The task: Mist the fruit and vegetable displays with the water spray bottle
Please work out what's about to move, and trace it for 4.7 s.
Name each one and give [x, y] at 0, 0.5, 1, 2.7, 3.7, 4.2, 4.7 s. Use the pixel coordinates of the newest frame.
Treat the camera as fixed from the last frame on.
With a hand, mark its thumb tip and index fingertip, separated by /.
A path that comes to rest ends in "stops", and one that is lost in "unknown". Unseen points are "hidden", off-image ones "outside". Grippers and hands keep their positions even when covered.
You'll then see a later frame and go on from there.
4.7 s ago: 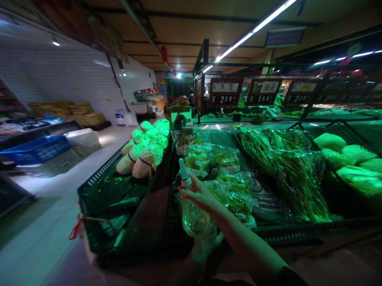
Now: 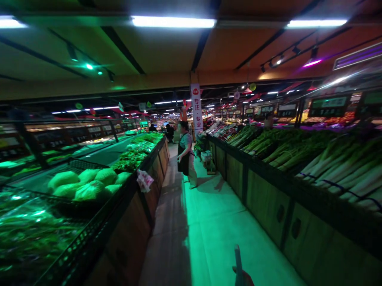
clear water spray bottle: hidden [306, 248] [291, 195] [354, 200] [340, 180] outside [344, 170]

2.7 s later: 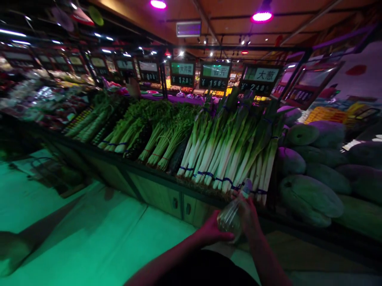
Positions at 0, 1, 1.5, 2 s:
clear water spray bottle: [233, 214] [219, 191] [258, 193] [216, 170]
left hand: [234, 241]/[226, 216] [223, 208]/[212, 192] [265, 217]/[252, 195] [222, 183]/[211, 174]
right hand: [238, 194]/[238, 193] [223, 171]/[221, 172] [264, 177]/[260, 176] [214, 152]/[214, 153]

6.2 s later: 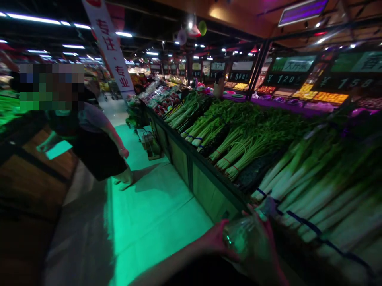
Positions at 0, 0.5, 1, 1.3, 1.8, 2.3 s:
clear water spray bottle: [246, 232] [215, 209] [197, 181] [192, 171] [215, 171] [211, 165]
left hand: [240, 276]/[234, 227] [203, 233]/[211, 212] [192, 193]/[195, 186] [188, 180]/[190, 176] [205, 179]/[213, 173] [201, 171]/[209, 169]
right hand: [254, 213]/[253, 206] [226, 196]/[229, 196] [202, 166]/[204, 168] [197, 158]/[200, 161] [224, 162]/[225, 165] [220, 153]/[222, 157]

